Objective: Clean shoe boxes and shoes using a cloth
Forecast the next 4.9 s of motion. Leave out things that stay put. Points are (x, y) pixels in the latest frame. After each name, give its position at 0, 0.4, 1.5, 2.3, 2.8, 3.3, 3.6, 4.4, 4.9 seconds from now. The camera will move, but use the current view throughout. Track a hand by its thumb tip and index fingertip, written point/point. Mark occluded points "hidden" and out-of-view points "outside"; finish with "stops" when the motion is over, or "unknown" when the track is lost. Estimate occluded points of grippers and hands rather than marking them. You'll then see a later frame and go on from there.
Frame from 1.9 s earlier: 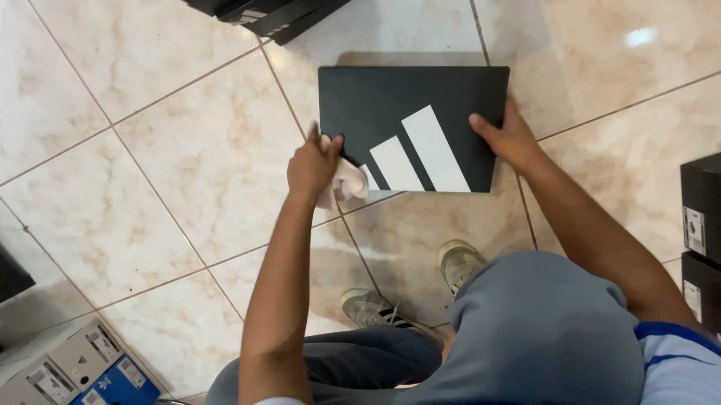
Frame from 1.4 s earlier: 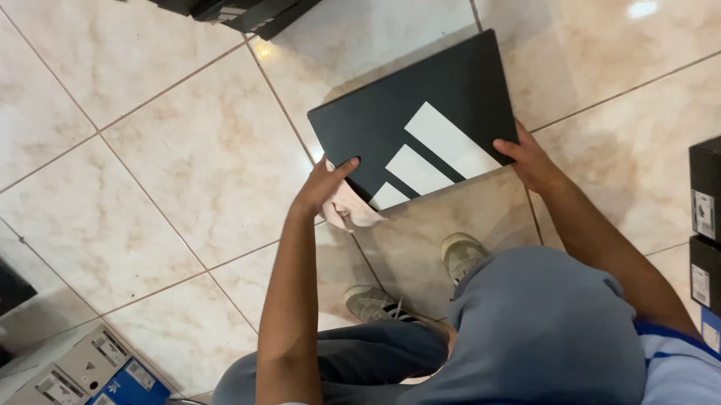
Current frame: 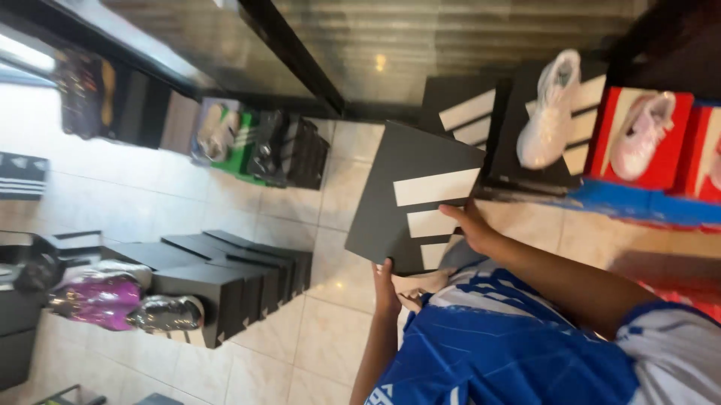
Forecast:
black Adidas shoe box: (415, 197) (457, 137) (460, 109) (459, 113) (462, 117) (461, 113) (460, 111) (443, 135) (443, 135)
pale pink cloth: (419, 290) (388, 210) (399, 161) (394, 161) (390, 158) (389, 142) (388, 150) (429, 186) (342, 253)
left hand: (390, 251)/(372, 245) (395, 175)/(379, 175) (420, 135)/(415, 129) (426, 129)/(414, 132) (425, 137)/(416, 141) (424, 129)/(414, 132) (415, 127)/(408, 133) (405, 160)/(409, 173) (309, 244)/(325, 246)
right hand: (439, 200)/(461, 185) (473, 135)/(496, 127) (482, 102)/(503, 109) (497, 128)/(496, 132) (461, 167)/(464, 178) (463, 141)/(471, 164) (459, 145)/(468, 169) (498, 172)/(500, 159) (408, 218)/(405, 204)

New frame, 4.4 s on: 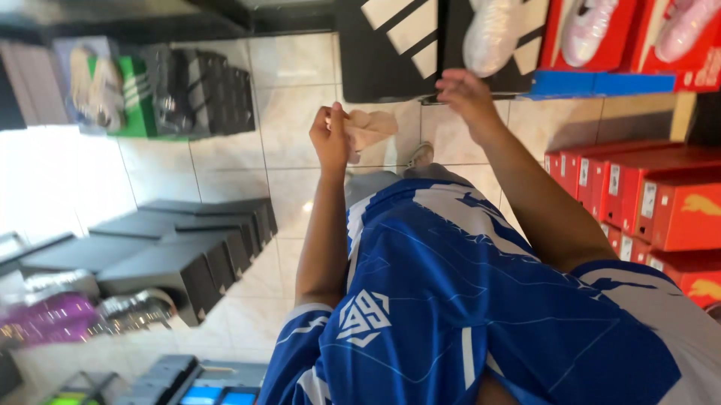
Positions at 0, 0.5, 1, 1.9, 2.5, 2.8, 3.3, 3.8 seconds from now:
pale pink cloth: (370, 129) (292, 236) (241, 312) (133, 278) (65, 249) (27, 271) outside outside
pair of purple sneakers: (47, 317) (47, 317) (47, 317) (47, 317) (57, 295) (15, 331) (28, 379) outside
left hand: (334, 104)/(342, 118) (252, 238)/(271, 232) (200, 340)/(218, 320) (129, 334)/(127, 334) (87, 303)/(96, 298) (59, 337)/(64, 328) (90, 350)/(76, 332) (95, 397)/(78, 364)
right hand: (443, 96)/(443, 75) (355, 176)/(347, 162) (255, 308)/(238, 280) (132, 279)/(122, 270) (44, 252)/(60, 240) (23, 276)/(24, 268) (13, 334)/outside outside

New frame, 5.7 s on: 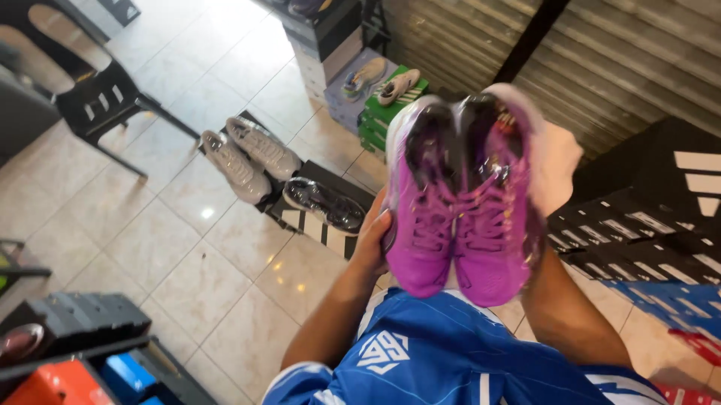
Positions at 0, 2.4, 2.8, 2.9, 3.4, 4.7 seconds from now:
pale pink cloth: (554, 166) (445, 179) (445, 198) (498, 134) (545, 242) outside
pair of purple sneakers: (464, 197) hidden hidden (395, 167) (467, 182) outside
right hand: (472, 124)/(484, 126) (474, 126)/(450, 196) (486, 119)/(453, 222) (510, 99)/(498, 163) (513, 230)/(513, 207) outside

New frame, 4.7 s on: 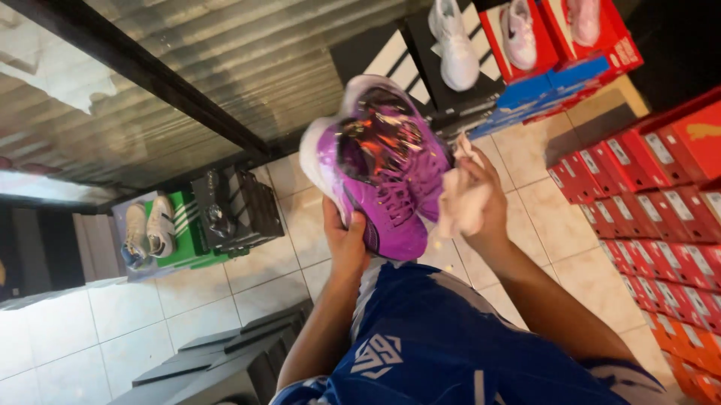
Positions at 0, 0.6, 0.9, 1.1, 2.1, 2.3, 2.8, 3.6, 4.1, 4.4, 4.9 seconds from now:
pale pink cloth: (463, 197) (429, 96) (431, 102) (432, 100) (395, 142) (375, 199) (408, 133) (425, 58) (419, 94) (419, 88) (459, 85)
pair of purple sneakers: (383, 169) (374, 58) (384, 62) (386, 61) (392, 62) (392, 62) (392, 62) (378, 65) (375, 75) (381, 77) (380, 69)
left hand: (356, 206)/(329, 181) (351, 76)/(348, 70) (368, 74)/(359, 73) (364, 83)/(350, 82) (382, 164)/(367, 159) (372, 210)/(363, 204) (387, 168)/(380, 159) (380, 122)/(370, 121) (343, 81)/(335, 86) (371, 95)/(356, 95) (378, 71)/(362, 64)
right hand: (458, 185)/(456, 161) (417, 98)/(426, 98) (422, 100)/(430, 102) (422, 96)/(432, 94) (392, 146)/(383, 125) (370, 209)/(358, 193) (403, 136)/(401, 116) (425, 69)/(421, 63) (408, 93)/(414, 96) (411, 89)/(416, 89) (455, 83)/(460, 86)

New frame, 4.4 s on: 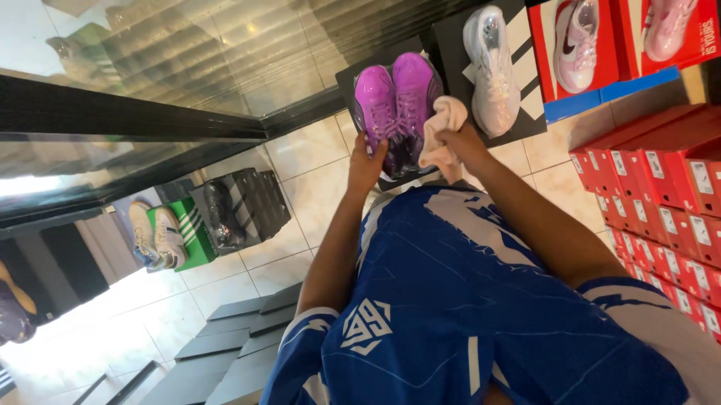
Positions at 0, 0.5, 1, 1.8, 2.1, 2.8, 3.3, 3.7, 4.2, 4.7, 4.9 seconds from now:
pale pink cloth: (443, 135) (490, 121) (505, 133) (519, 87) (523, 81) (461, 132) (347, 358) (290, 396) outside outside outside
white sneaker in plastic wrap: (492, 72) (492, 72) (485, 69) (476, 72) (477, 70) (499, 57) (499, 57) hidden hidden hidden hidden
left hand: (385, 140)/(366, 129) (395, 125)/(375, 115) (459, 61)/(480, 41) (501, 94)/(467, 74) (501, 92)/(467, 72) (457, 153)/(434, 131) (343, 366)/(336, 354) outside outside outside outside
right hand: (433, 141)/(438, 130) (485, 123)/(489, 118) (498, 132)/(497, 135) (512, 88)/(511, 86) (518, 83)/(515, 80) (453, 140)/(439, 120) (346, 365)/(318, 347) (295, 398)/(284, 392) outside outside outside

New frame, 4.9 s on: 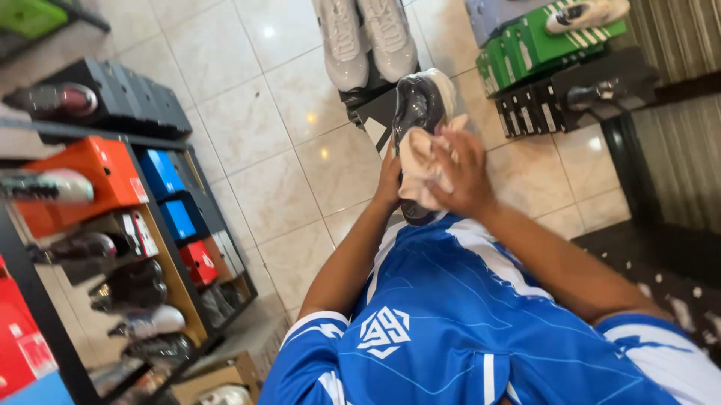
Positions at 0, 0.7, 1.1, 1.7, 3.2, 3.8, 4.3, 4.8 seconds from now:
pale pink cloth: (426, 166) (437, 41) (503, 79) (396, 159) (450, 150) (525, 154) (531, 148) (482, 168)
black sneaker with white sole: (419, 135) (412, 164) (418, 100) (397, 89) (421, 140) (513, 109) (404, 41) (364, 35)
left hand: (407, 150)/(404, 124) (392, 178)/(391, 128) (370, 167)/(323, 96) (363, 143)/(407, 137) (439, 143)/(388, 137) (518, 129)/(476, 101) (407, 28)/(360, 21) (354, 7)/outside
right hand: (424, 178)/(438, 141) (441, 61)/(452, 48) (461, 140)/(470, 117) (400, 193)/(389, 174) (455, 160)/(449, 139) (519, 145)/(509, 142) (529, 142)/(518, 137) (478, 162)/(473, 160)

